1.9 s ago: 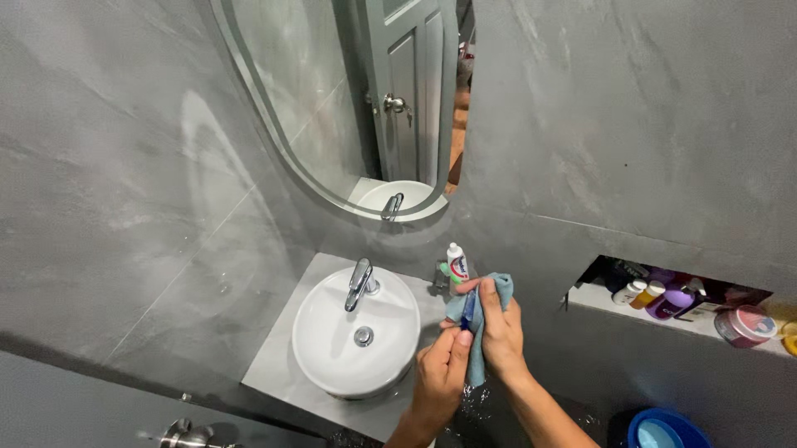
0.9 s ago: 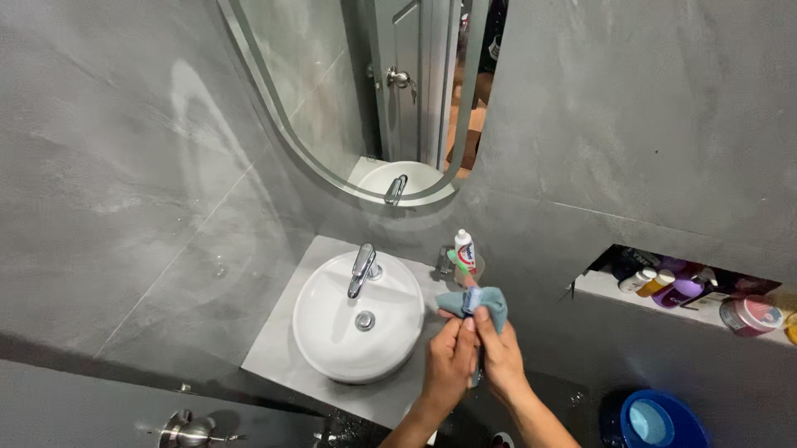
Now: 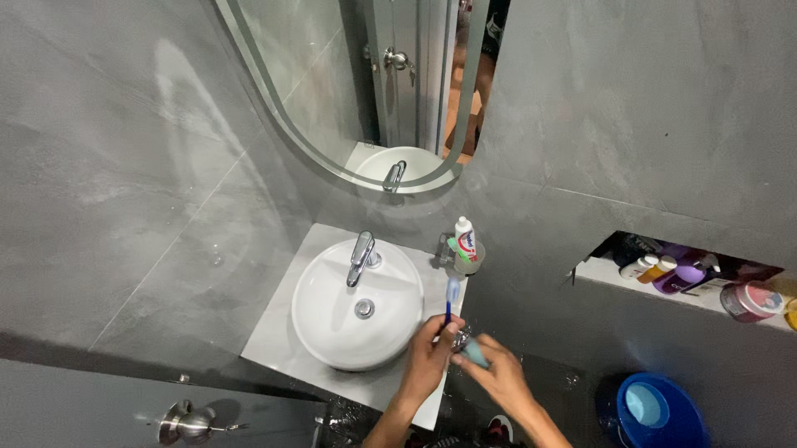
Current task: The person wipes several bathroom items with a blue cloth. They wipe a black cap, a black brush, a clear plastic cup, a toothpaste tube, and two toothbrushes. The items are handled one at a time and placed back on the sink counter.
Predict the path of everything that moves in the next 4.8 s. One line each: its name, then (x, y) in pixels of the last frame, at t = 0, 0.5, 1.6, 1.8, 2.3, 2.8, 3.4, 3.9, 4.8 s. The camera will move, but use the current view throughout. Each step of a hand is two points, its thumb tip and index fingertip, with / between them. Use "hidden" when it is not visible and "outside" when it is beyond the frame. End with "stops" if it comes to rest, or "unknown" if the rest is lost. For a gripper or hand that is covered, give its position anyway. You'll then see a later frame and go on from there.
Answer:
blue toothbrush: (448, 315) (502, 299) (487, 249) stops
blue cloth: (472, 351) (527, 297) (498, 302) (505, 323) (497, 335) (461, 343) (479, 332) (482, 326) (480, 340)
left hand: (453, 322)/(459, 321) (480, 326)/(478, 311) (500, 315)/(489, 303) (494, 316)/(490, 311) (491, 331)/(484, 320) (468, 328)/(461, 312) (478, 339)/(462, 308) (479, 321)/(477, 302) (489, 310)/(485, 301)
right hand: (459, 362)/(463, 360) (514, 291)/(507, 285) (507, 299)/(497, 280) (506, 311)/(509, 295) (512, 312)/(510, 303) (484, 321)/(465, 327) (487, 304)/(488, 307) (506, 305)/(500, 304) (497, 351)/(489, 304)

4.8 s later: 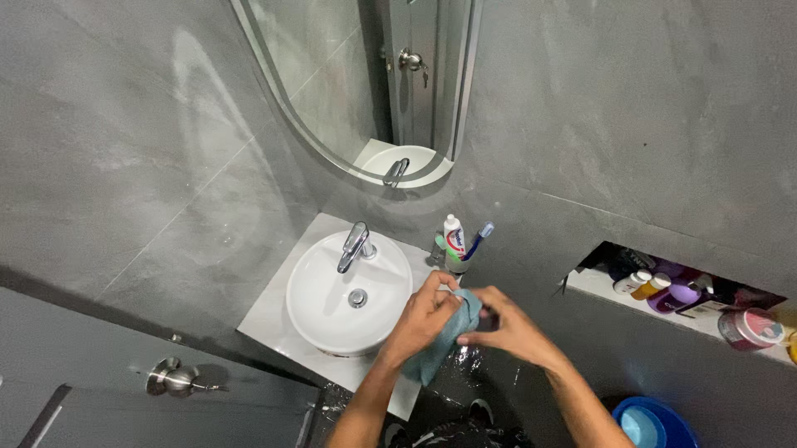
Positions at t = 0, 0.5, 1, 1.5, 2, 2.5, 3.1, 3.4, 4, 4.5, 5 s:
blue cloth: (448, 331) (487, 312) (475, 307) (471, 312) (467, 326) (464, 347) (424, 362) (441, 365) (422, 313) stops
left hand: (456, 301)/(454, 293) (433, 310)/(432, 304) (438, 310)/(420, 280) (426, 314)/(422, 295) (415, 318)/(410, 313) (462, 333)/(462, 333) (422, 358)/(417, 354) (432, 358)/(432, 352) (419, 354)/(405, 346) (430, 361)/(431, 360) (441, 395)/(438, 393)
right hand: (465, 344)/(464, 299) (507, 291)/(499, 291) (514, 282)/(504, 279) (511, 290)/(500, 279) (500, 299)/(499, 300) (467, 328)/(455, 330) (433, 383)/(427, 378) (454, 346)/(448, 345) (431, 329)/(423, 313) (431, 345)/(422, 328) (462, 386)/(446, 393)

